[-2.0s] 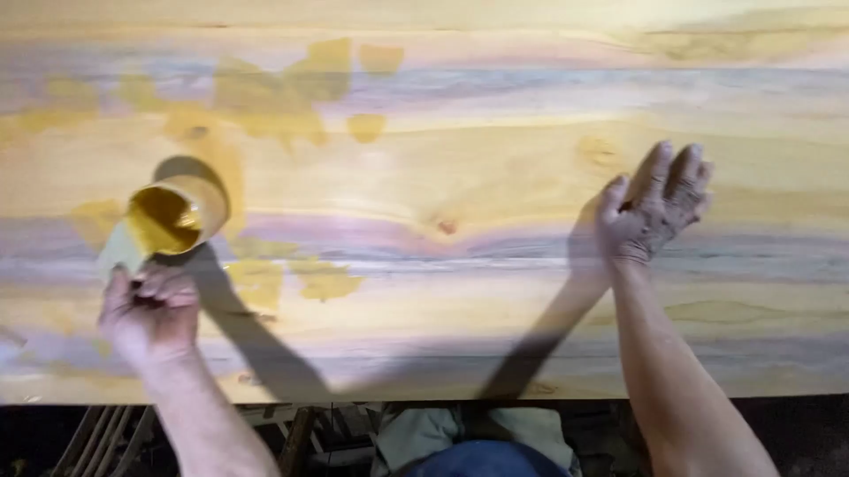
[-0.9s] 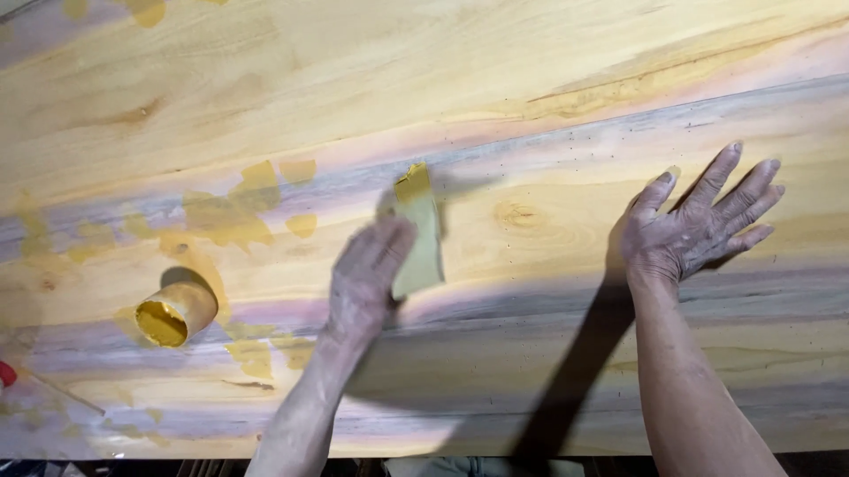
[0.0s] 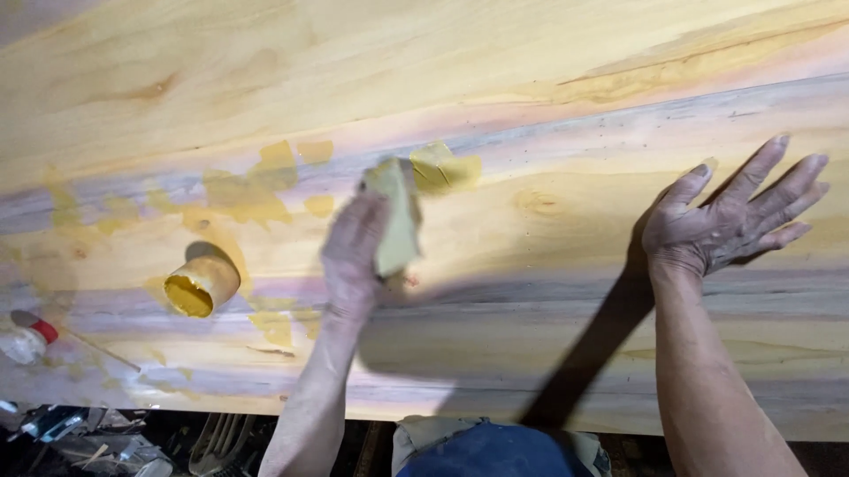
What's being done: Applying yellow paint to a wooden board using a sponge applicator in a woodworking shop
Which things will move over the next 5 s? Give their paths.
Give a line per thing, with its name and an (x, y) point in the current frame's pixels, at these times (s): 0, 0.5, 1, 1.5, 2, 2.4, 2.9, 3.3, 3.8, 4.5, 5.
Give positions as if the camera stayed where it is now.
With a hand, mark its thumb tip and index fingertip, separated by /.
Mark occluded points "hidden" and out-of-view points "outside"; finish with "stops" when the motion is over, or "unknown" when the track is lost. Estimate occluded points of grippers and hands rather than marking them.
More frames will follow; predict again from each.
pale flat rectangular applicator: (394, 217) (433, 267) (467, 219) (495, 189) (493, 177) (499, 184) (474, 180) (548, 178) (543, 144) (486, 63) (533, 175)
left hand: (391, 236)/(383, 205) (416, 269)/(431, 252) (457, 247)/(470, 215) (495, 220)/(487, 175) (454, 181)/(481, 154) (448, 184)/(497, 158) (455, 213)/(464, 169) (521, 173)/(544, 150) (532, 165)/(540, 122) (483, 91)/(482, 102) (505, 176)/(530, 160)
right hand: (706, 163)/(786, 139) (714, 164)/(785, 144) (706, 160)/(789, 135) (701, 167)/(791, 138) (703, 166)/(788, 137) (705, 165)/(788, 139) (698, 169)/(787, 138) (697, 169)/(786, 137) stops

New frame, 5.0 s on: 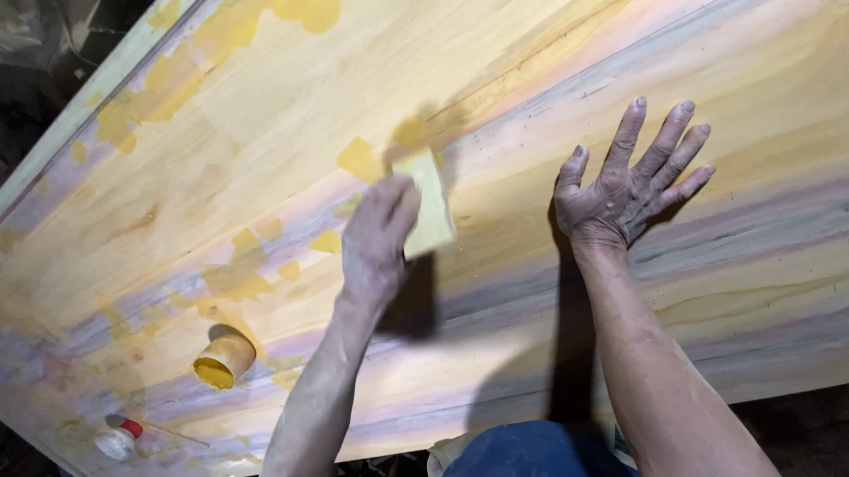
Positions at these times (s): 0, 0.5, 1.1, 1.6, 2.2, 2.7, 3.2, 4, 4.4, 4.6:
pale flat rectangular applicator: (423, 203) (443, 228) (417, 220) (454, 240) (424, 231) (459, 269) (449, 207) (377, 127) (334, 84) (351, 122)
left hand: (401, 211)/(413, 193) (422, 249)/(437, 214) (390, 234)/(412, 203) (434, 257)/(449, 228) (404, 244)/(418, 219) (438, 286)/(455, 257) (435, 221)/(442, 191) (376, 144)/(363, 148) (342, 108)/(332, 108) (362, 126)/(364, 125)

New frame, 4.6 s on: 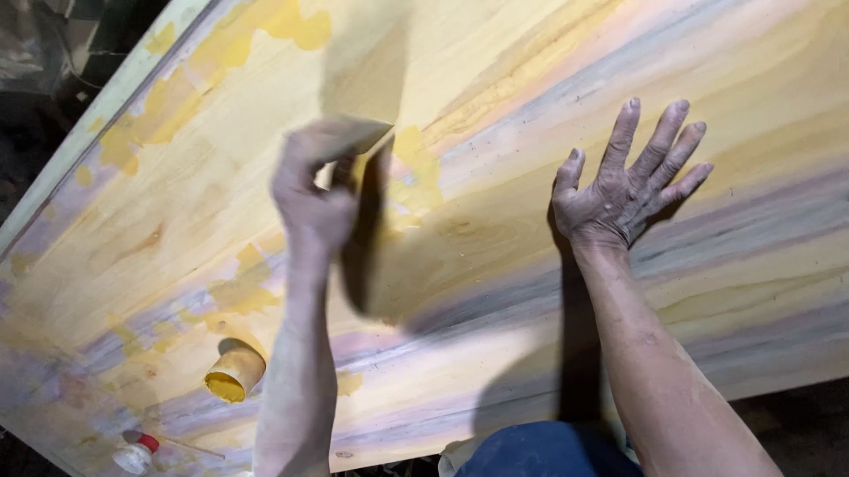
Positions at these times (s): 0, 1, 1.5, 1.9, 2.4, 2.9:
pale flat rectangular applicator: (348, 139) (428, 239) (441, 260) (411, 322) (179, 422) (214, 391)
cup of yellow paint: (235, 374) (235, 374) (235, 374) (235, 374) (237, 371) (305, 345)
left hand: (358, 142)/(361, 142) (403, 260)/(420, 230) (417, 267)/(424, 246) (416, 344)/(403, 317) (176, 426)/(188, 400) (234, 388)/(244, 384)
right hand: (573, 155)/(635, 100) (577, 155)/(635, 103) (576, 155)/(632, 102) (589, 139)/(644, 102) (593, 138)/(637, 104) (603, 129)/(627, 124)

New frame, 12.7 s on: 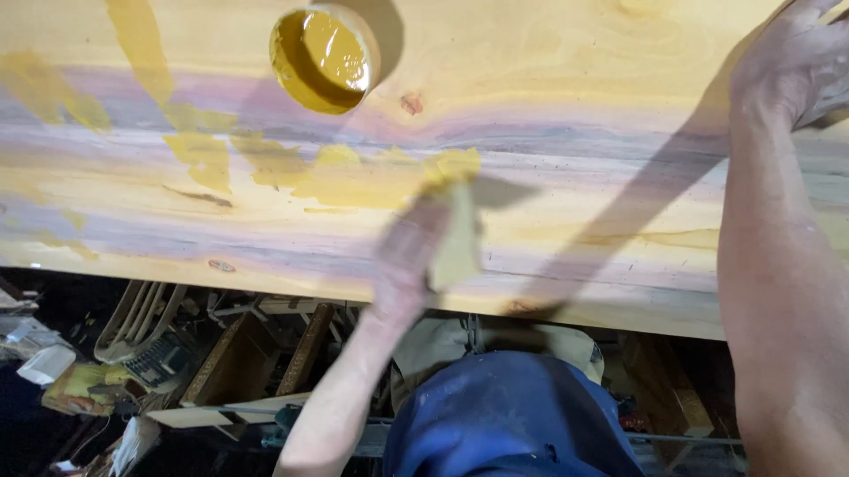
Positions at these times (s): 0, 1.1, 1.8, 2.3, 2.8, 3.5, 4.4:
pale flat rectangular applicator: (455, 235) (461, 251) (443, 182) (514, 183) (494, 195) (487, 172) (496, 213)
left hand: (452, 233)/(439, 210) (436, 266)/(437, 231) (448, 177)/(437, 159) (492, 181)/(515, 162) (465, 180)/(490, 165) (488, 182)/(475, 136) (493, 203)/(499, 196)
right hand: outside/(833, 14) (831, 24)/(828, 25) outside outside outside outside outside

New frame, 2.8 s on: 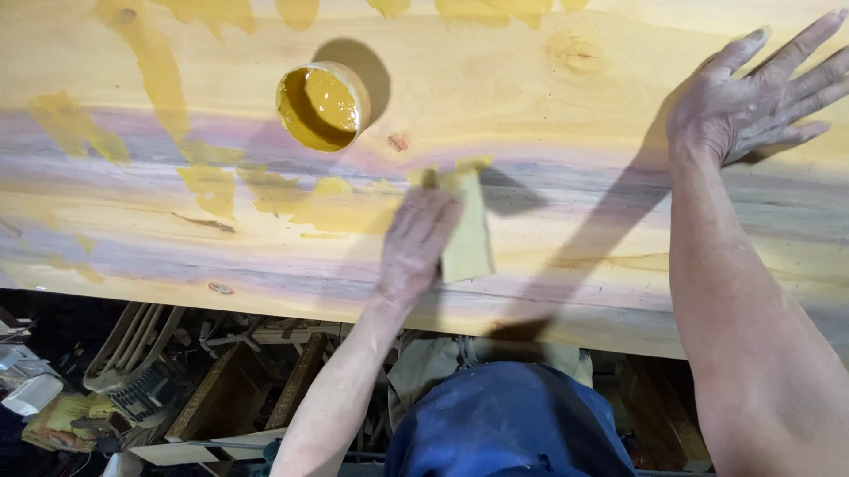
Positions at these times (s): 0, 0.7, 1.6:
pale flat rectangular applicator: (466, 223) (458, 203) (470, 239)
left hand: (441, 210)/(460, 196) (461, 211)/(445, 172) (467, 230)/(470, 223)

